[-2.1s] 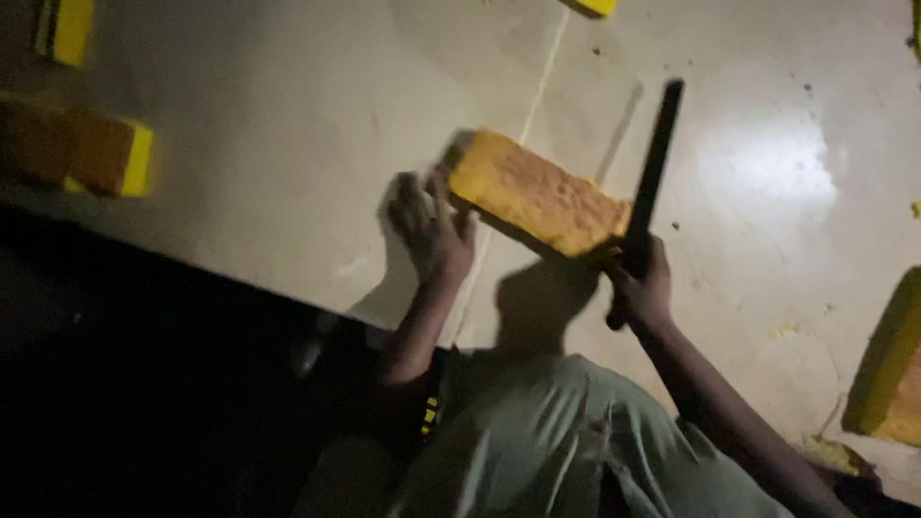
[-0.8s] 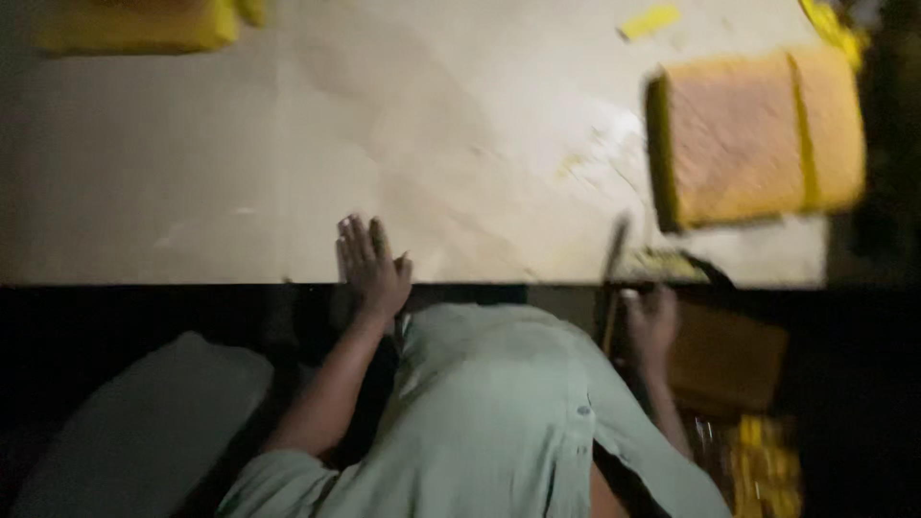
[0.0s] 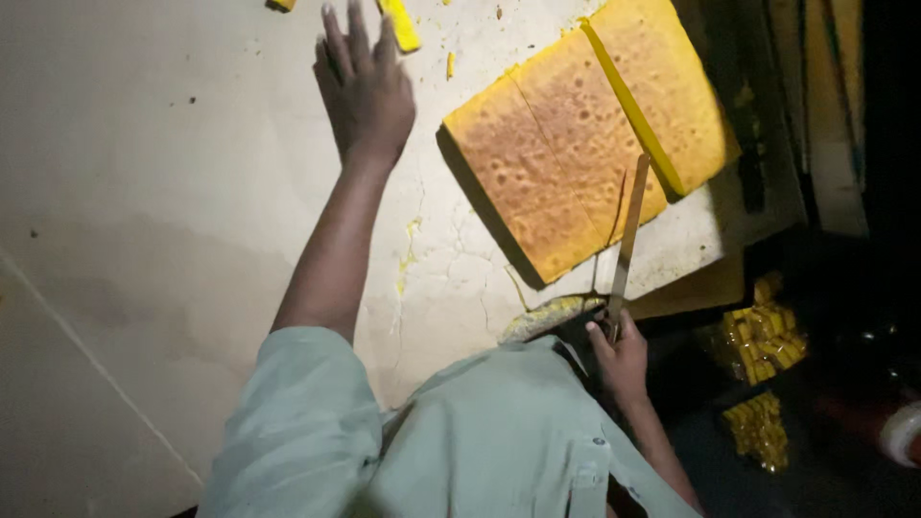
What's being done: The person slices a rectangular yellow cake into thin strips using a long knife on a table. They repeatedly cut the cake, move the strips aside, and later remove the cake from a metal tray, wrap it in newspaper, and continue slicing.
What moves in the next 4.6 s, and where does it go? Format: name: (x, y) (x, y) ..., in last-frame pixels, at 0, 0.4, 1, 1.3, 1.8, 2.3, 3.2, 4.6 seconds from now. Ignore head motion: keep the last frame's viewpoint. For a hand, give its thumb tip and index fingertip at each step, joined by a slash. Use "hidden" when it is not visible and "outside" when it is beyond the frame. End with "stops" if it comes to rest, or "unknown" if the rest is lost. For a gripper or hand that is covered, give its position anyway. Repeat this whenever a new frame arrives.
long knife: (629, 245) (603, 177) (475, 305) (454, 337) (422, 336) (450, 313) (429, 325) (435, 347)
yellow cake loaf: (515, 190) (507, 228) (364, 378) (349, 388) (354, 383) (349, 396) (351, 383) (355, 376)
yellow cake end slice: hidden hidden hidden hidden (441, 338) (437, 293) hidden hidden
left hand: (402, 68)/(383, 20) (473, 178)/(452, 131) (439, 370)/(400, 317) (436, 370)/(406, 305) (432, 341)/(404, 301) (433, 353)/(412, 319) (422, 335)/(397, 297) (412, 334)/(385, 299)
right hand: (591, 323)/(602, 316) (580, 277)/(589, 253) (510, 379)/(510, 357) (501, 410)/(493, 380) (461, 398)/(458, 369) (481, 391)/(488, 367) (477, 404)/(471, 366) (484, 433)/(472, 387)

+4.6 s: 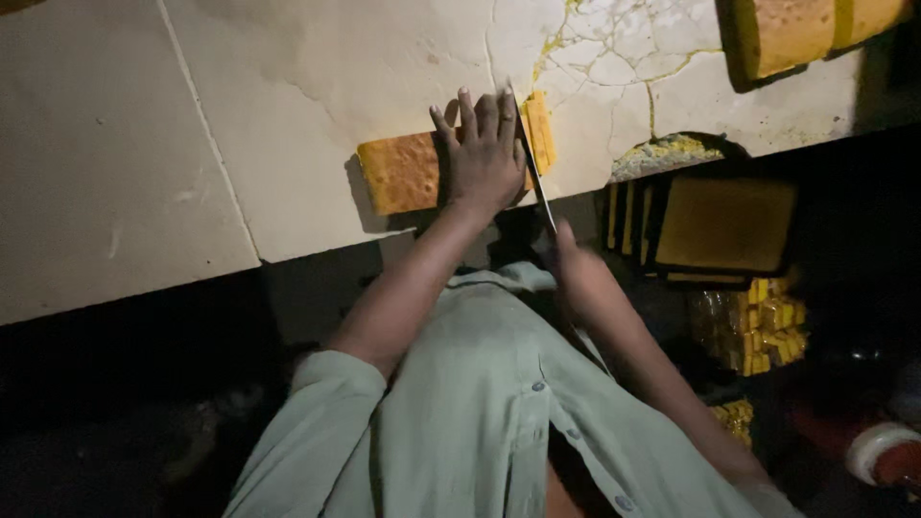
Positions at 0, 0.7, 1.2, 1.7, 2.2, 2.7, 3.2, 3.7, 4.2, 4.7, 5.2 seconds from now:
long knife: (534, 165) (539, 201) (504, 107) (499, 90) (509, 157) (526, 203) (487, 120) (479, 92) (491, 154) (512, 204) (462, 131)
yellow cake loaf: (455, 163) (456, 160) (458, 157) (459, 155) (459, 157) (461, 156) (461, 152) (462, 150) stops
left hand: (517, 143)/(504, 91) (510, 145)/(497, 95) (500, 144)/(487, 91) (499, 139)/(481, 91) (497, 147)/(479, 95) (491, 149)/(476, 97) (482, 148)/(467, 96) (479, 138)/(460, 88) (478, 150)/(458, 98) (472, 151)/(453, 100) (466, 150)/(445, 100)
right hand: (561, 267)/(560, 217) (552, 298)/(562, 244) (523, 188)/(533, 191) (520, 185)/(525, 159) (532, 252)/(542, 194) (542, 295)/(549, 258) (505, 222)/(519, 176) (506, 155)/(506, 178) (513, 250)/(525, 208) (535, 312)/(541, 256) (481, 241)/(497, 176)

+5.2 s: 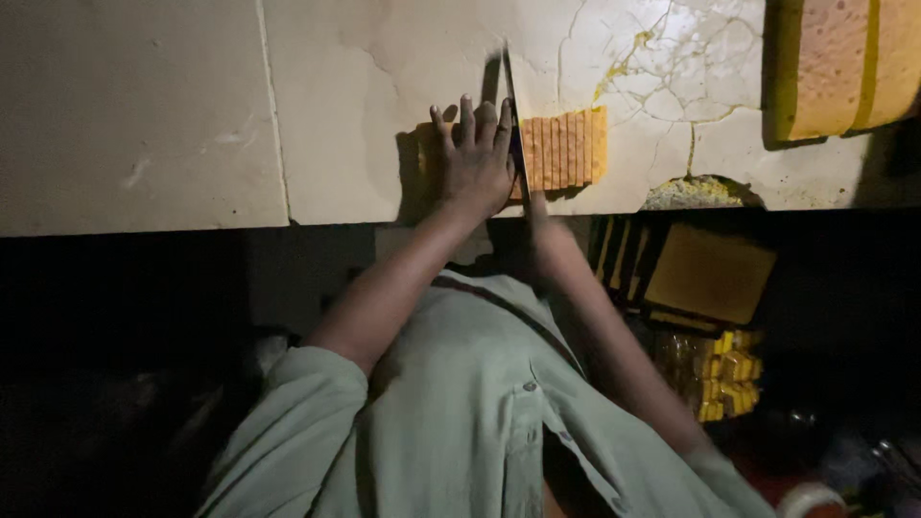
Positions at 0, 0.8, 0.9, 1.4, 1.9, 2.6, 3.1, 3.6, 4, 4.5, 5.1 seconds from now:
long knife: (518, 137) (529, 216) (523, 205) (514, 189) (490, 91) (482, 93) (487, 129) (493, 207) (470, 88) (478, 166) (488, 215)
left hand: (512, 156)/(502, 105) (505, 157)/(496, 106) (505, 158)/(494, 109) (497, 152)/(489, 103) (474, 150)/(480, 106) (478, 141)/(475, 103) (479, 145)/(471, 94) (472, 132)/(466, 79) (439, 137)/(466, 93) (467, 149)/(456, 96) (462, 153)/(451, 103)
right hand: (514, 245)/(540, 186) (537, 310)/(550, 265) (536, 296)/(545, 260) (500, 292)/(522, 243) (514, 153)/(495, 188) (481, 187)/(503, 178) (502, 218)/(506, 177) (505, 299)/(505, 249) (477, 165)/(492, 165) (493, 259)/(510, 221) (496, 303)/(506, 259)

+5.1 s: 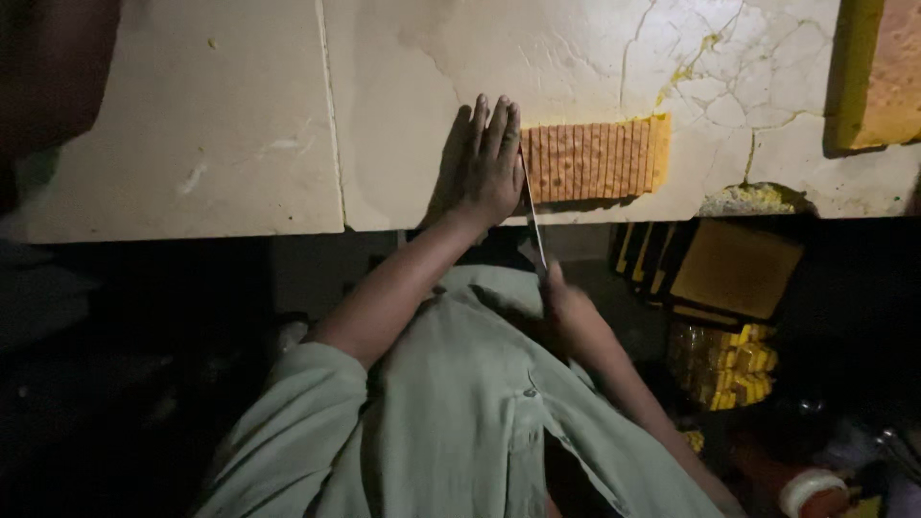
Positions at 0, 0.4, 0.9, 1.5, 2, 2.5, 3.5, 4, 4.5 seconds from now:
long knife: (534, 216) (514, 108) (512, 114) (509, 159) (520, 214) (507, 98) (482, 149) (638, 174) (666, 80)
yellow cake loaf: (576, 161) (574, 157) (574, 158) (574, 160) (576, 160) (576, 156) (570, 164) (552, 154) outside
yellow cake end slice: hidden hidden hidden hidden hidden (490, 159) (439, 151) (414, 147) hidden
left hand: (517, 156)/(513, 107) (499, 141)/(504, 98) (503, 145)/(505, 98) (503, 157)/(495, 104) (496, 162)/(492, 110) (483, 138)/(471, 92) (473, 150)/(459, 104) (425, 175)/(414, 130) (537, 148)/(537, 78)
right hand: (540, 304)/(551, 260) (544, 186)/(522, 224) (523, 204)/(532, 202) (515, 253)/(525, 220) (537, 273)/(523, 289) (501, 193)/(500, 195) (478, 237)/(499, 209) (589, 266)/(615, 237) (661, 182)/(674, 163)

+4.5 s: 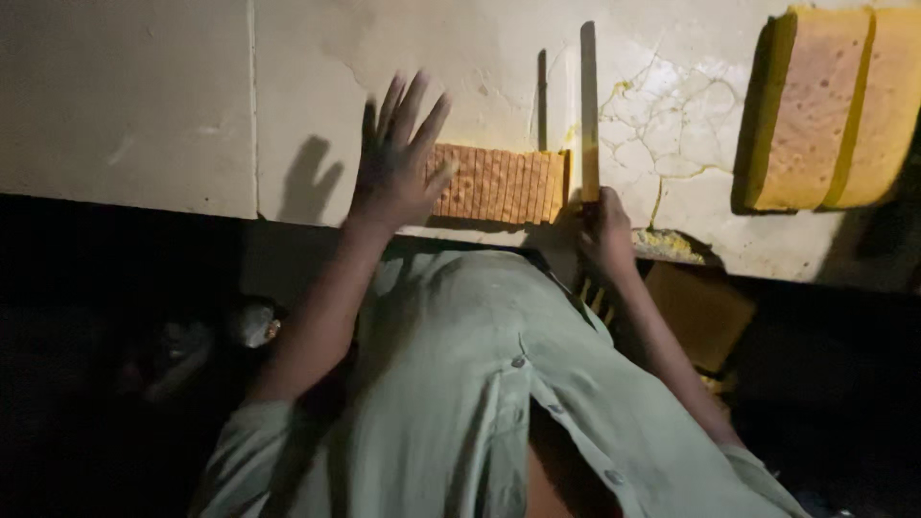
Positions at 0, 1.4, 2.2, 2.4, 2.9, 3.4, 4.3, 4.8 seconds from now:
long knife: (590, 122) (409, 19) (679, 273) (711, 280) (828, 208) (656, 149) (550, 191) (546, 261)
yellow cake loaf: (809, 109) (809, 109) (809, 109) (809, 109) (796, 143) (532, 194) (469, 206) (468, 206)
left hand: (450, 168)/(439, 103) (221, 71)/(166, 25) (615, 275)/(649, 249) (655, 233)/(685, 206) (790, 91)/(794, 58) (474, 175)/(452, 126) (542, 207)/(546, 151) (543, 216)/(549, 164)
right hand: (580, 218)/(593, 202) (465, 97)/(464, 76) (620, 327)/(627, 335) (656, 326)/(667, 343) (746, 253)/(759, 248) (632, 251)/(630, 232) (544, 283)/(558, 252) (535, 342)/(550, 309)

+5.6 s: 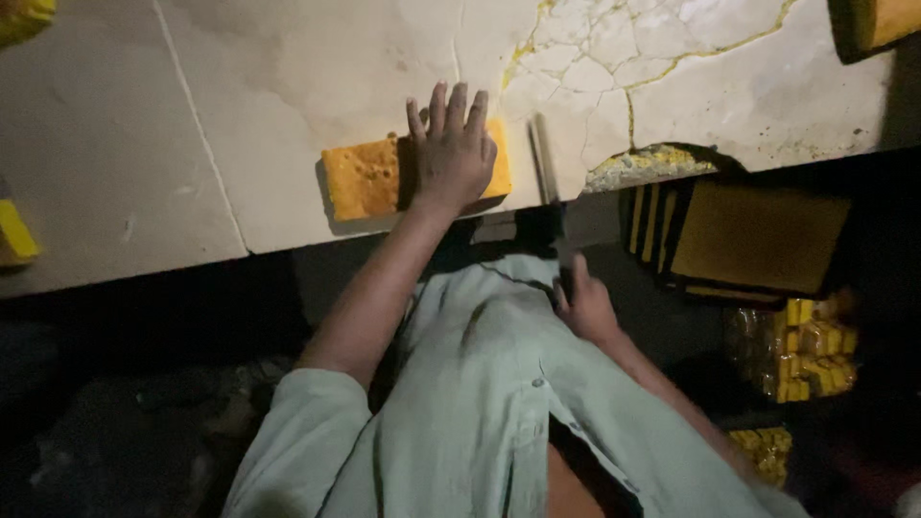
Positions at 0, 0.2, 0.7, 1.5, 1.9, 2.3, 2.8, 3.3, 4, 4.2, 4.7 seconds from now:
long knife: (551, 194) (507, 108) (519, 164) (505, 132) (514, 199) (488, 102) (501, 165) (510, 206) (504, 212) (485, 135) (502, 199)
left hand: (489, 143)/(483, 100) (493, 148)/(482, 97) (501, 150)/(486, 99) (495, 147)/(478, 95) (487, 155)/(472, 102) (485, 144)/(467, 94) (481, 153)/(463, 103) (474, 156)/(457, 105) (467, 157)/(448, 106) (468, 149)/(448, 97) (460, 156)/(440, 105)
right hand: (556, 285)/(569, 254) (531, 205)/(537, 176) (537, 281)/(545, 230) (526, 238)/(537, 198) (535, 292)/(536, 238) (501, 210)/(518, 170) (526, 270)/(530, 218) (515, 317)/(532, 267) (519, 318)/(530, 264) (501, 236)/(519, 204) (531, 301)/(528, 262)

